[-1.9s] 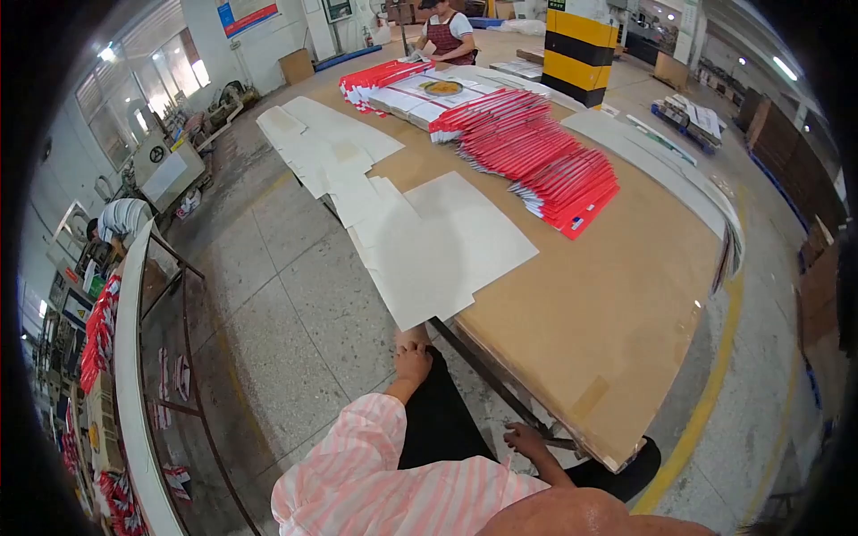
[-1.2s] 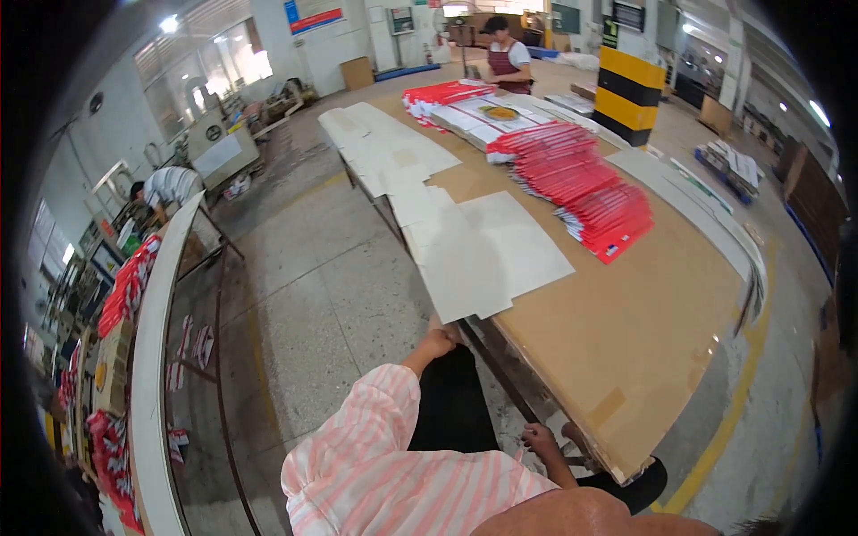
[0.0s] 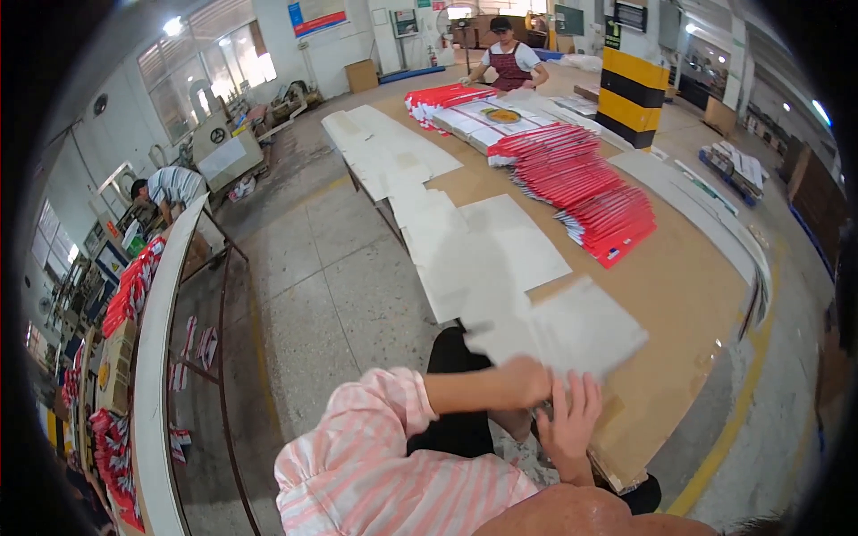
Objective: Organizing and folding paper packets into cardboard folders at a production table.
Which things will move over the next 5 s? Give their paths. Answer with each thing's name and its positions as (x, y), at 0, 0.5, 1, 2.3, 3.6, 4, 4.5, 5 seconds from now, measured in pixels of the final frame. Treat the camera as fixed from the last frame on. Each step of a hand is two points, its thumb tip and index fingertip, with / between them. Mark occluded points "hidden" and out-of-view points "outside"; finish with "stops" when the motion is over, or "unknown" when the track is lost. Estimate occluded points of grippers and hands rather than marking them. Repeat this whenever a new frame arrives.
red and white carton blank: (543, 328) (603, 386) (616, 385) (603, 377) (626, 387) (633, 393) (638, 382) (625, 383)
left hand: (536, 396)/(534, 389) (543, 379)/(546, 369) (592, 417)/(600, 411) (586, 384)/(596, 359) (533, 347)/(524, 337) (549, 355)/(548, 346) (556, 403)/(575, 380) (557, 416)/(571, 385)
right hand: (561, 406)/(568, 380) (630, 487)/(639, 474) (646, 457)/(674, 444) (614, 440)/(627, 414) (613, 449)/(626, 426) (606, 452)/(623, 431) (589, 439)/(613, 419) (578, 451)/(602, 430)

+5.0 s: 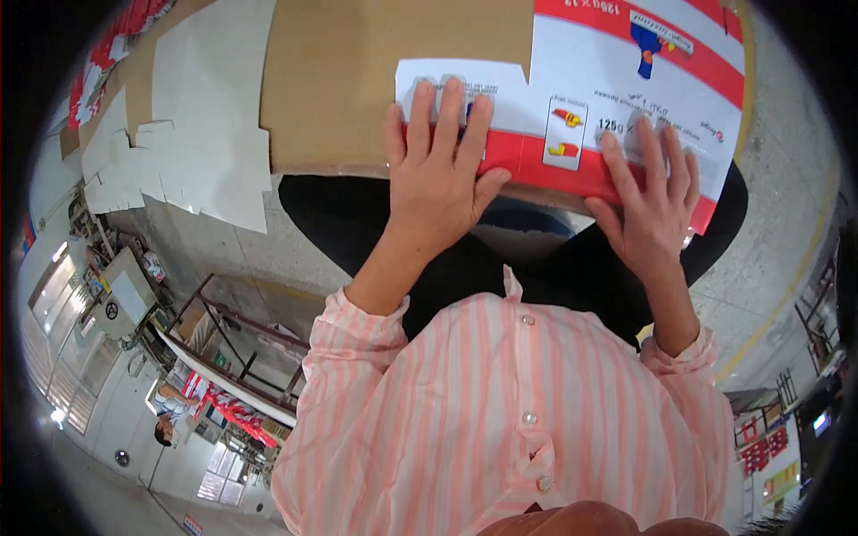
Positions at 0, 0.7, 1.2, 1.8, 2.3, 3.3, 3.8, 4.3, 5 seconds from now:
red and white carton blank: (597, 94) (677, 208) hidden hidden hidden hidden hidden hidden hidden
red and white carton blank: hidden hidden hidden (188, 128) (205, 106) (531, 64) (547, 42) (552, 45) (535, 70)
left hand: (508, 171)/(482, 107) (530, 161)/(537, 119) (373, 93)/(351, 72) (329, 125)/(310, 108) (271, 174)/(267, 158) (491, 78)/(470, 68) (545, 114)/(560, 83) (593, 156)/(612, 112) (418, 103)/(369, 71)
right hand: (588, 197)/(604, 142) (555, 258)/(545, 242) unknown

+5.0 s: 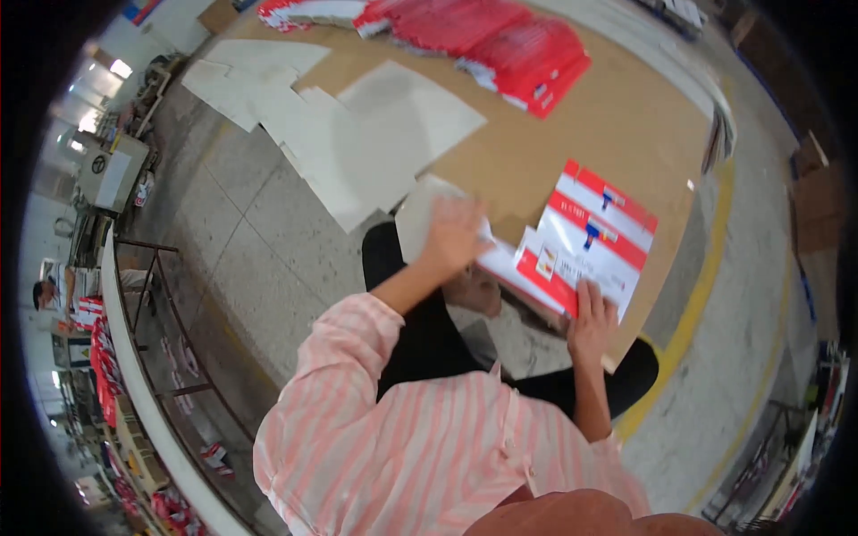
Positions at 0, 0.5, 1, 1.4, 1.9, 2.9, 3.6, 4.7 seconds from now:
red and white carton blank: (563, 248) (578, 272) (587, 265) (593, 265) (598, 261) (598, 178) (563, 99) (563, 99)
red and white carton blank: (375, 141) (375, 141) (375, 141) (375, 141) (375, 141) (378, 139) (376, 130) (562, 251)
left hand: (493, 242)/(484, 209) (449, 270)/(469, 255) (449, 238)/(443, 249) (507, 295)/(514, 271) (517, 291)/(528, 257) (370, 228)/(366, 185) (339, 181)/(342, 163) (534, 272)/(531, 264)
right hand: (574, 316)/(584, 282) (594, 334)/(599, 301) (596, 327)/(601, 297) (567, 328)/(587, 300) (557, 326)/(581, 299) (660, 222)/(658, 200) (584, 174)/(584, 171) (619, 351)/(633, 332)

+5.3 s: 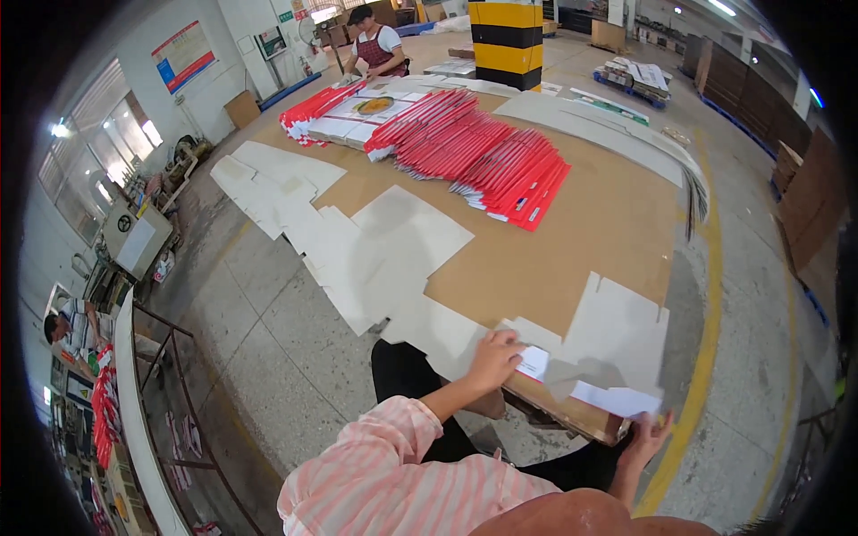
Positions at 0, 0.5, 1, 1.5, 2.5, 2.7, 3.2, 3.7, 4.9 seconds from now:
red and white carton blank: (563, 351) (554, 338) (556, 336) (568, 340) (573, 339) (575, 338) (578, 352) (584, 267) (552, 199)
red and white carton blank: (382, 255) (382, 255) (382, 255) (382, 255) (382, 255) (382, 255) (382, 255) (382, 255) (412, 276)
left hand: (518, 361)/(525, 348) (522, 412)/(535, 395) (470, 337)/(461, 319) (427, 346)/(443, 327) (501, 379)/(510, 355) (511, 374)/(518, 347) (524, 379)/(537, 361) (463, 315)/(465, 301) (402, 330)/(391, 320)
right hand: (648, 415)/(664, 409) (571, 389)/(574, 358) (572, 389)/(576, 360) (581, 401)/(583, 369) (555, 402)/(571, 374) (551, 403)/(567, 375) (524, 433)/(520, 426) (650, 297)/(646, 279) (433, 357)/(419, 333)

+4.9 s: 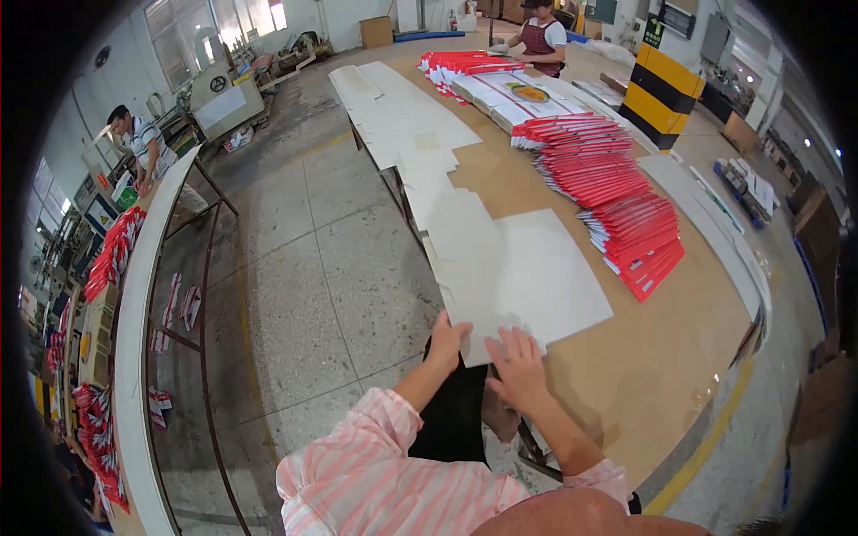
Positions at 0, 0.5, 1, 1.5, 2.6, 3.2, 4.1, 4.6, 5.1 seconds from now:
red and white carton blank: (509, 281) (514, 308) (598, 417) (607, 413) (610, 402) (618, 446) (613, 409) (625, 426) (629, 422)
left hand: (469, 326)/(462, 309) (464, 352)/(459, 326) (523, 392)/(535, 384) (554, 396)/(547, 385) (587, 430)/(593, 417) (590, 455)/(604, 453) (527, 371)/(520, 359) (508, 354)/(531, 338) (529, 345)/(528, 348)
right hand: (494, 370)/(494, 342) (553, 367)/(556, 345) (614, 509)/(618, 496) (724, 460)/(703, 436) (625, 463)/(655, 448) (641, 469)/(663, 466) (598, 459)/(615, 439) (600, 477)/(617, 451) (598, 475)/(619, 450)

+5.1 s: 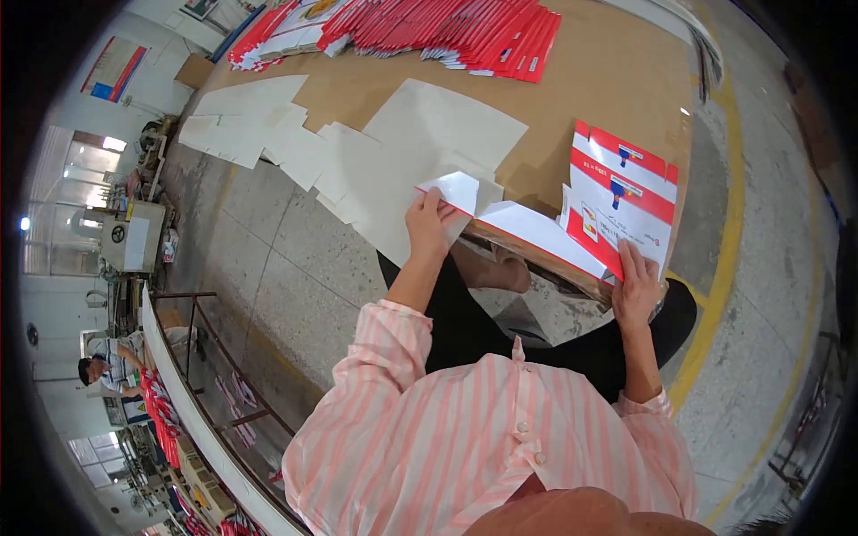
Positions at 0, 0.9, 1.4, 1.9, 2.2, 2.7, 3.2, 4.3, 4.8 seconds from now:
red and white carton blank: (597, 208) (603, 207) (623, 243) (608, 107) (597, 80) (546, 55) stops
red and white carton blank: hidden hidden hidden (423, 174) (423, 174) (423, 174) (434, 168) (576, 222) (620, 247)
left hand: (452, 199)/(457, 202) (536, 251)/(540, 218) (561, 279)/(570, 260) (529, 232)/(532, 214) (530, 233)/(532, 215) (494, 233)/(492, 210) (399, 235)/(388, 221) (570, 249)/(574, 232) (586, 274)/(602, 257)
right hand: (621, 278)/(623, 242) (583, 282)/(602, 251) (592, 308)/(591, 294) (670, 123)/(664, 104) (639, 93)/(633, 82) (541, 72)/(543, 71) (467, 242)/(444, 213) (644, 279)/(658, 244) (670, 267)/(699, 259)

